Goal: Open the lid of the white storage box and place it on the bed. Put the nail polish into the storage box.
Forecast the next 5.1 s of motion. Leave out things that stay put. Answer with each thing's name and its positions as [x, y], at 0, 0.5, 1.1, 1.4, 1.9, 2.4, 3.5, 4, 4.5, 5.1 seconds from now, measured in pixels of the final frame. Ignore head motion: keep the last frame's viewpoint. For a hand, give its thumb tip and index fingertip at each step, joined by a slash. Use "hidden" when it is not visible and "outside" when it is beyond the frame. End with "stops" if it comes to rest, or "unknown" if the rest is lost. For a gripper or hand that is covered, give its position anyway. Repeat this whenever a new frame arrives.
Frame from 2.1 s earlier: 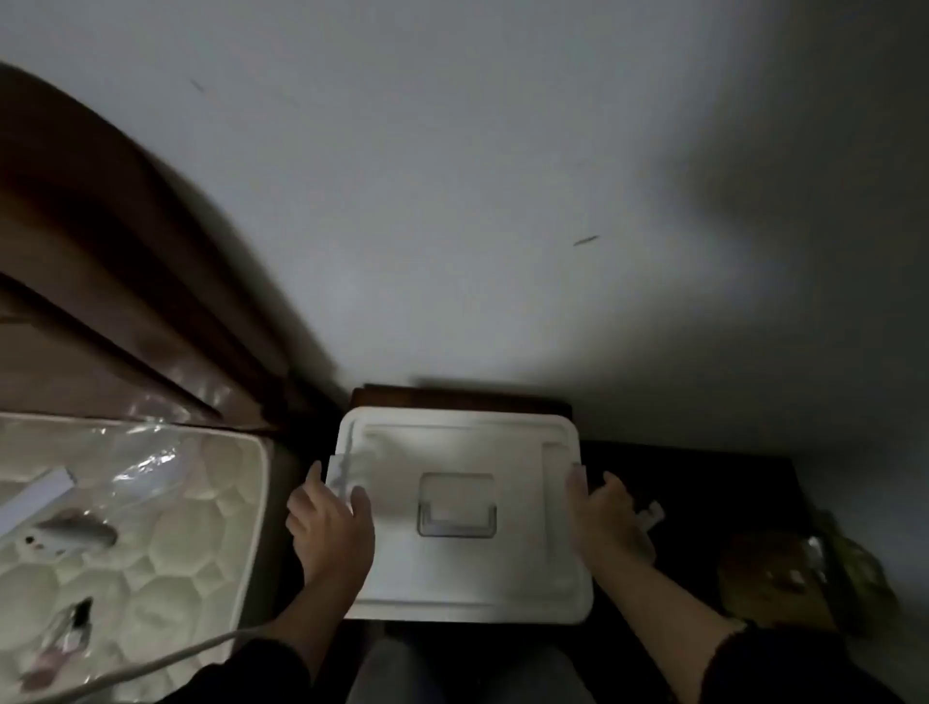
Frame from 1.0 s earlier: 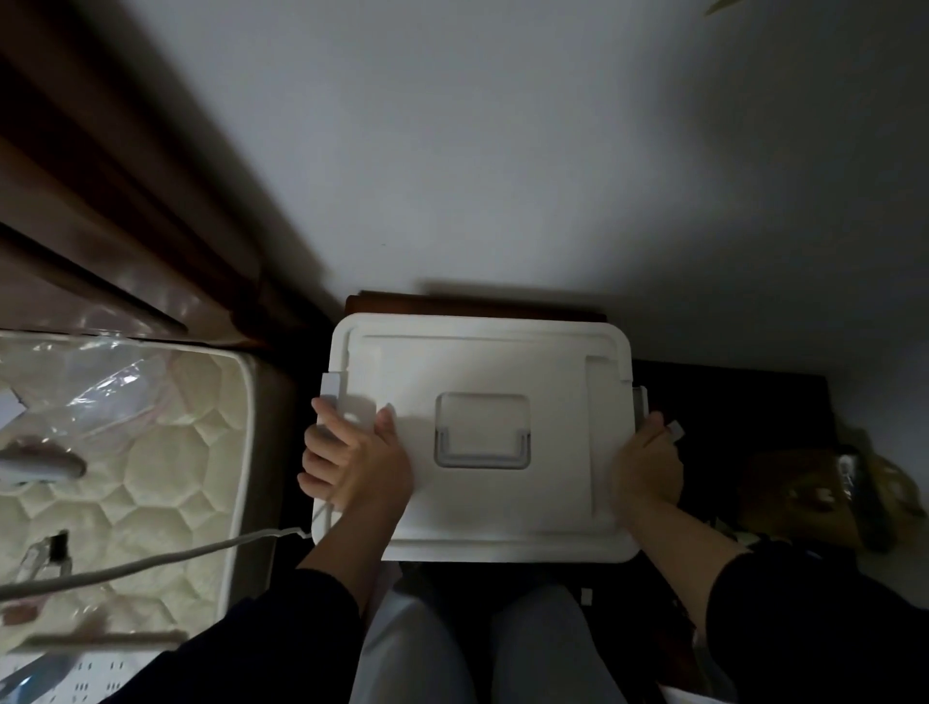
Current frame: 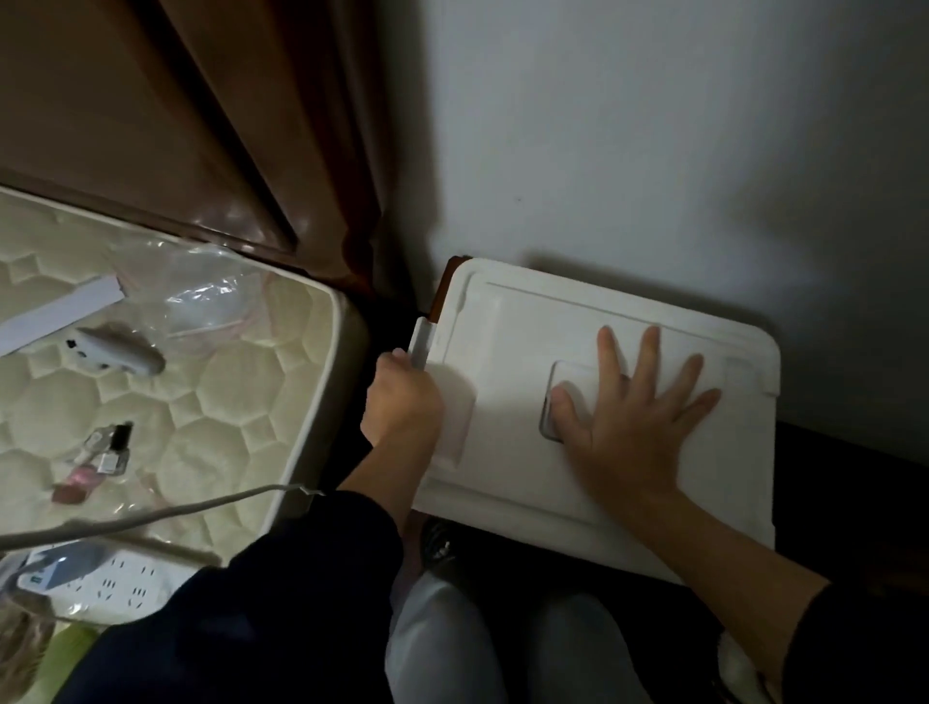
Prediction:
white storage box lid: [598, 414] [598, 414] [596, 423] [596, 421] [627, 430] [416, 398] outside outside outside outside
left hand: [393, 357]/[400, 364] [457, 363]/[433, 352] [508, 468]/[420, 423] [525, 473]/[430, 424] [513, 464]/[433, 416] [224, 529]/[172, 455] outside outside outside outside
right hand: [566, 390]/[614, 342] [586, 392]/[611, 344] [692, 515]/[766, 496] [688, 509]/[758, 487] [783, 520]/[769, 508] [637, 481]/[639, 503] outside outside outside outside

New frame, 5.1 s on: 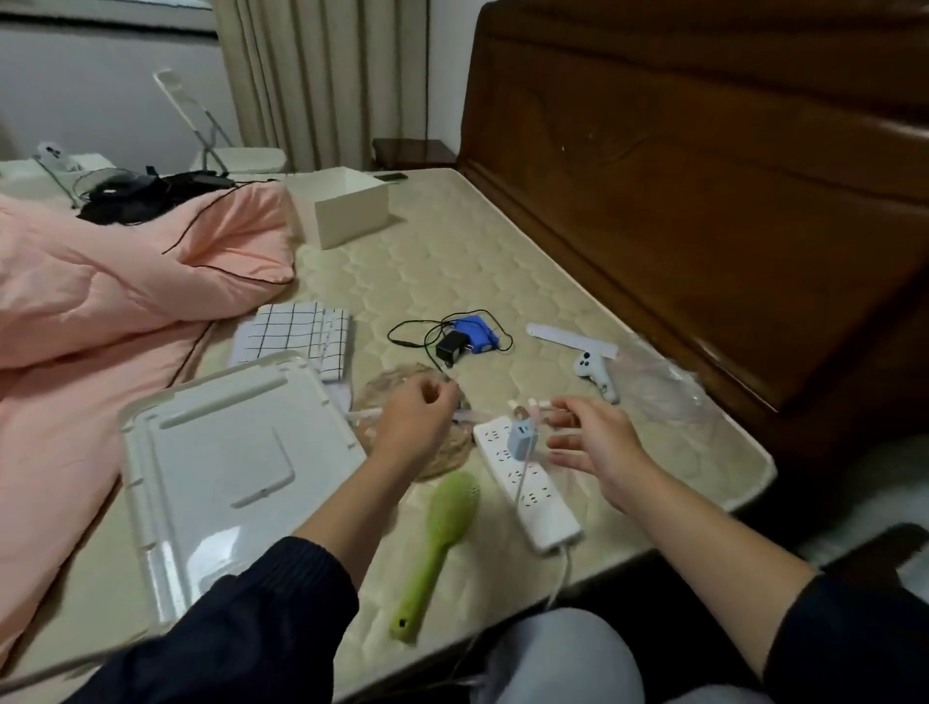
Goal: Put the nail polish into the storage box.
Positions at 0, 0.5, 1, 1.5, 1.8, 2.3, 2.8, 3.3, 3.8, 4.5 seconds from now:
nail polish bottle with black cap: [562, 417] [562, 417] [589, 427] [643, 424] [760, 388] outside outside hidden hidden hidden
pale nail polish bottle with white cap: [539, 405] [539, 405] [562, 397] [588, 387] [674, 369] outside outside outside outside outside
left hand: [455, 385]/[452, 407] [540, 378]/[542, 383] [562, 399]/[553, 395] [594, 380]/[578, 378] [677, 367]/[658, 366] outside outside outside outside outside
right hand: [561, 406]/[551, 410] [564, 431]/[557, 408] [611, 431]/[617, 434] [663, 413]/[664, 405] [813, 371]/[793, 359] outside outside outside outside outside

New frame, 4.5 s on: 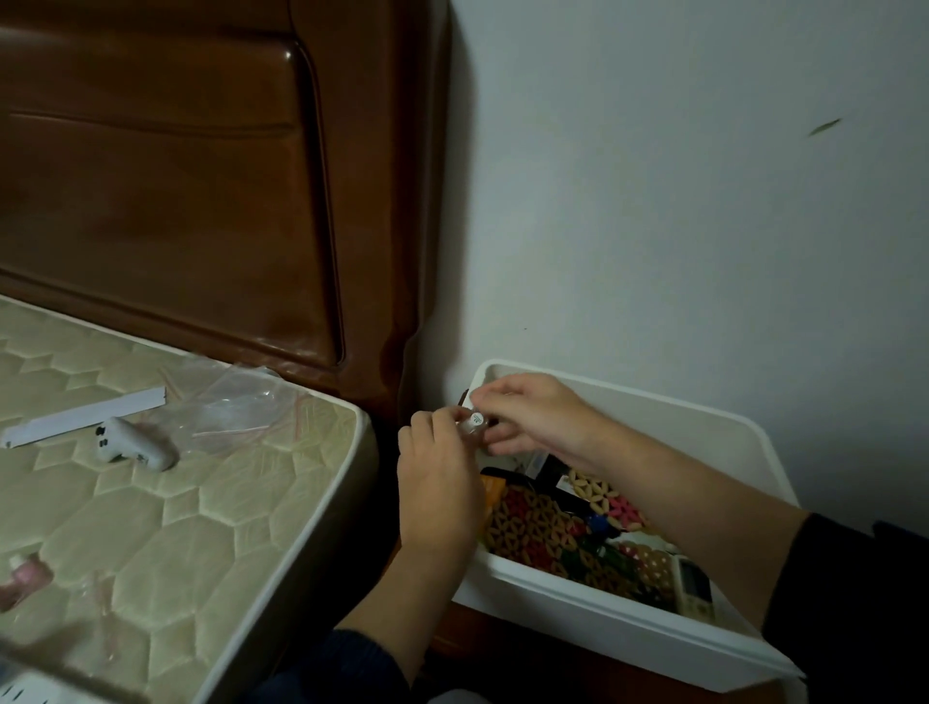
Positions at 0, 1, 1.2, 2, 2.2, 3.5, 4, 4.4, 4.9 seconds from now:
pale nail polish bottle with white cap: [473, 422] [520, 427] [514, 435] hidden hidden hidden hidden hidden hidden
left hand: [463, 434]/[462, 414] [470, 456]/[444, 411] [472, 461]/[447, 419] [470, 465]/[447, 424] [471, 462]/[447, 423] [469, 461]/[447, 424] [470, 462]/[447, 425] [470, 461]/[446, 424] [405, 416]/[396, 446]
right hand: [470, 400]/[468, 401] [519, 433]/[514, 421] [522, 431]/[517, 424] [523, 419]/[522, 409] [521, 421]/[520, 412] [510, 415]/[505, 412] [520, 429]/[512, 415] [525, 427]/[517, 417] [475, 320]/[500, 372]

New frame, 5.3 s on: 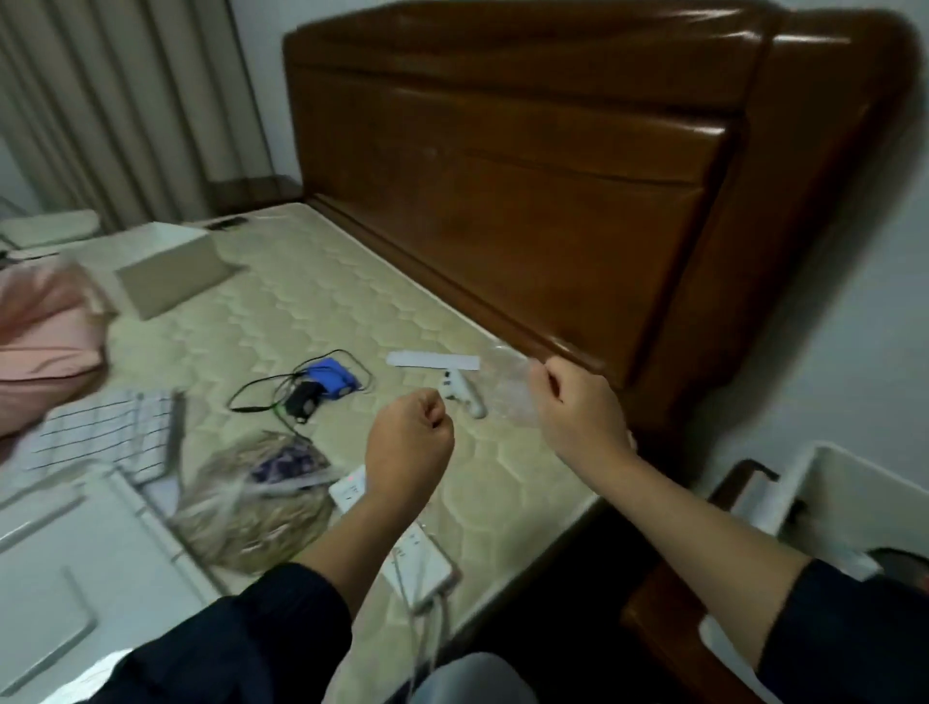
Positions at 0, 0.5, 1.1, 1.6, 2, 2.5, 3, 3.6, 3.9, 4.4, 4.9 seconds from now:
pink nail polish bottle with white cap: [422, 450] [438, 448] [457, 447] [496, 421] [664, 392] [912, 508] [903, 531] hidden hidden hidden hidden
dusty rose nail polish bottle with white cap: [385, 454] [385, 454] hidden hidden hidden hidden hidden [775, 492] [774, 490] [775, 487] [803, 492]
left hand: [428, 433]/[421, 432] [315, 442]/[321, 428] [400, 443]/[397, 437] [439, 427]/[435, 416] [593, 409]/[594, 411] [791, 471]/[799, 462] [798, 488]/[807, 483] [784, 485]/[779, 468] [786, 486]/[780, 467] [784, 485]/[783, 463] [815, 487]/[784, 454]
right hand: [536, 363]/[551, 407] [396, 456]/[381, 439] [451, 450]/[457, 442] [490, 419]/[488, 420] [665, 376]/[658, 368] [890, 491]/[881, 470] [890, 525]/[883, 502] [809, 521]/[808, 530] [807, 519]/[800, 523] [802, 511]/[793, 519] [826, 520]/[821, 470]

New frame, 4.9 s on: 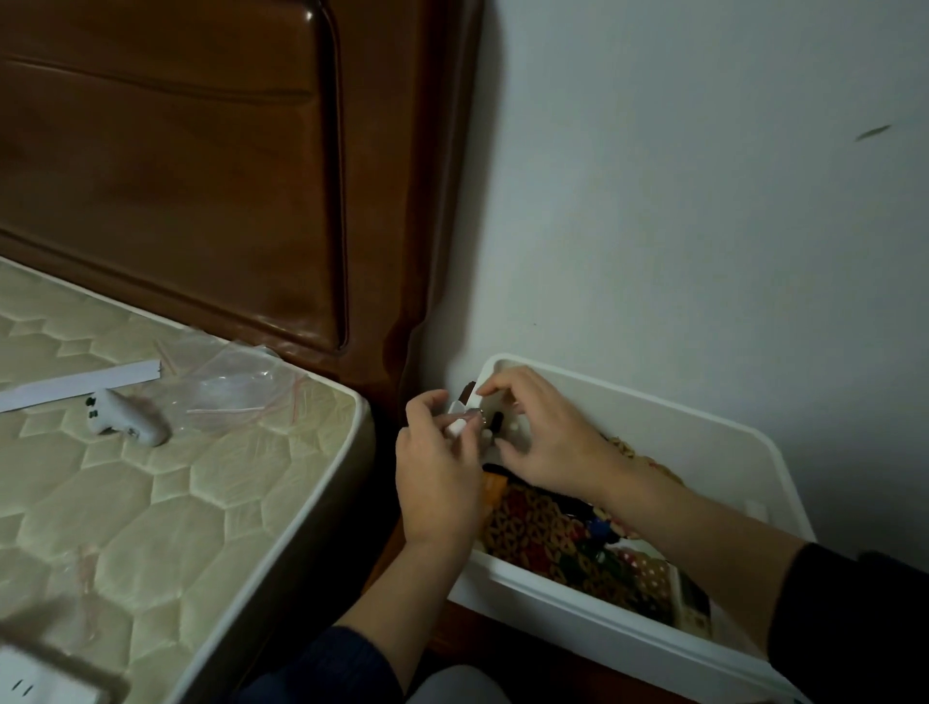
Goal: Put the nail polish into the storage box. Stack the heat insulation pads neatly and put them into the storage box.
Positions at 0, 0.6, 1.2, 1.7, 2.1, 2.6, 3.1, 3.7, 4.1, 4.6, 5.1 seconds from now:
dusty rose nail polish bottle with white cap: [463, 424] [530, 430] [512, 435] [499, 439] [488, 441] [488, 441] [488, 441] hidden hidden hidden hidden
woven flower-pattern heat pad: [627, 462] [627, 462] [627, 462] [627, 462] [627, 462] [642, 499] [632, 484] [630, 500] [598, 477] [602, 482] [611, 484]
woven flower-pattern heat pad: hidden hidden hidden hidden hidden hidden [711, 505] [711, 505] [657, 497] [657, 503] [696, 474]
left hand: [475, 413]/[447, 389] [461, 431]/[440, 391] [455, 422]/[453, 398] [457, 424]/[454, 399] [481, 443]/[470, 408] [573, 507]/[564, 487] [573, 504]/[558, 501] [592, 474]/[591, 460] [553, 451]/[559, 439] [557, 455]/[561, 442] [557, 450]/[568, 435]
right hand: [497, 437]/[482, 393] [524, 437]/[528, 429] [506, 440]/[504, 440] [507, 431]/[506, 435] [550, 420]/[557, 419] [648, 542]/[673, 488] [613, 506]/[621, 474] [664, 481]/[646, 479] [634, 551]/[661, 492] [645, 542]/[652, 510] [736, 496]/[717, 471]

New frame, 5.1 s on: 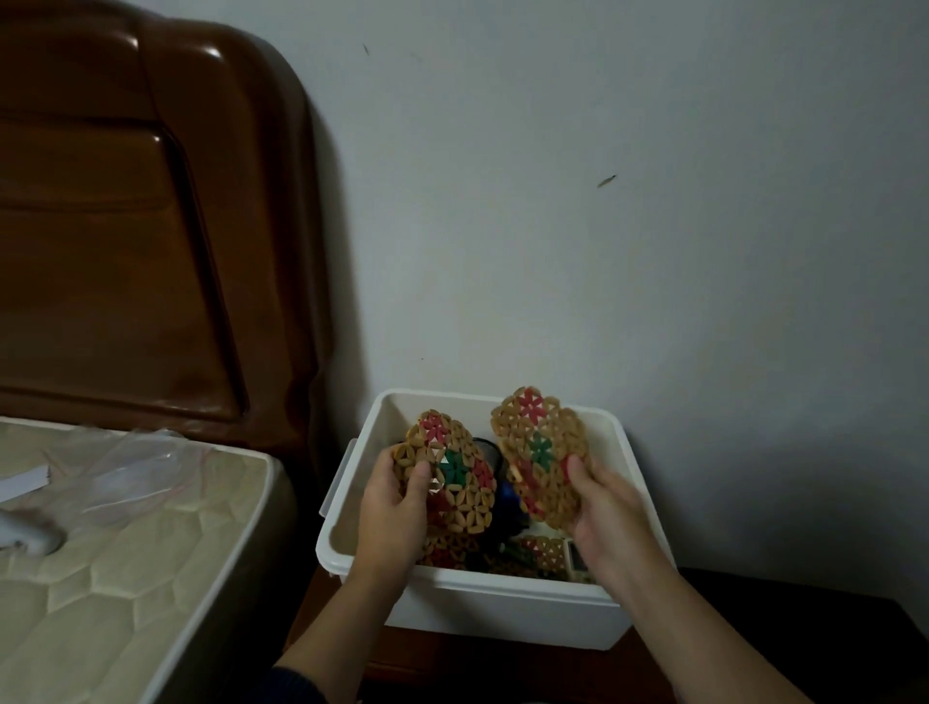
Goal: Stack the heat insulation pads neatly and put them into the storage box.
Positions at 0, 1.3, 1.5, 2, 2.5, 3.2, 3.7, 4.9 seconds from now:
woven flower-pattern heat pad: [449, 470] [473, 475] [472, 479] [475, 494] [479, 500] [474, 501] [477, 481] [444, 471]
woven flower-pattern heat pad: [540, 453] [483, 472] [481, 476] [483, 490] [486, 497] [483, 497] [485, 481] [450, 473]
woven flower-pattern heat pad: hidden hidden hidden [572, 506] [572, 506] [572, 506] hidden [549, 452]
left hand: [422, 457]/[427, 443] [453, 456]/[447, 438] [450, 457]/[450, 445] [451, 470]/[459, 455] [460, 472]/[464, 457] [456, 467]/[467, 457] [461, 460]/[464, 448] [431, 461]/[422, 447]
right hand: [570, 462]/[558, 447] [513, 450]/[532, 425] [512, 449]/[521, 423] [513, 451]/[511, 425] [511, 454]/[507, 442] [503, 439]/[501, 431] [513, 430]/[498, 445] [563, 465]/[549, 436]

